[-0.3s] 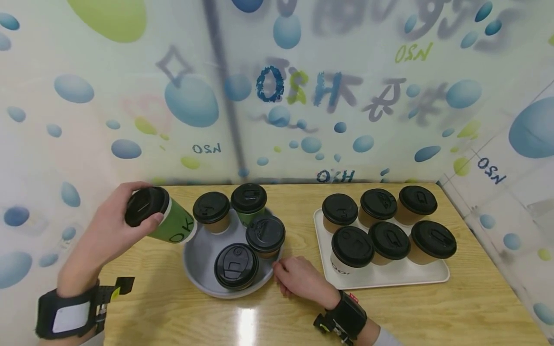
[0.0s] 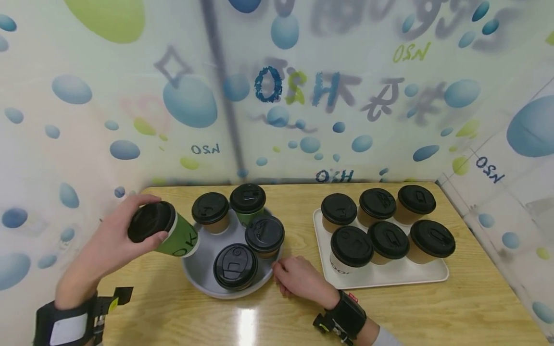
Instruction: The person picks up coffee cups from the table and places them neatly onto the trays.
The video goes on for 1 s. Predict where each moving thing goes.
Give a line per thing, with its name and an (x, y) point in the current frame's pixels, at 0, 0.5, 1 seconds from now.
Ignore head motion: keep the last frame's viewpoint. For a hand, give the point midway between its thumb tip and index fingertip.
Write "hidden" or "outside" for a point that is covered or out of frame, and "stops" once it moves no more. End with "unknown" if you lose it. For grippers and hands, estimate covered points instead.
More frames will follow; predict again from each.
green coffee cup with black lid: (164, 230) (189, 250) (194, 249)
left hand: (158, 218) (189, 244) (191, 242)

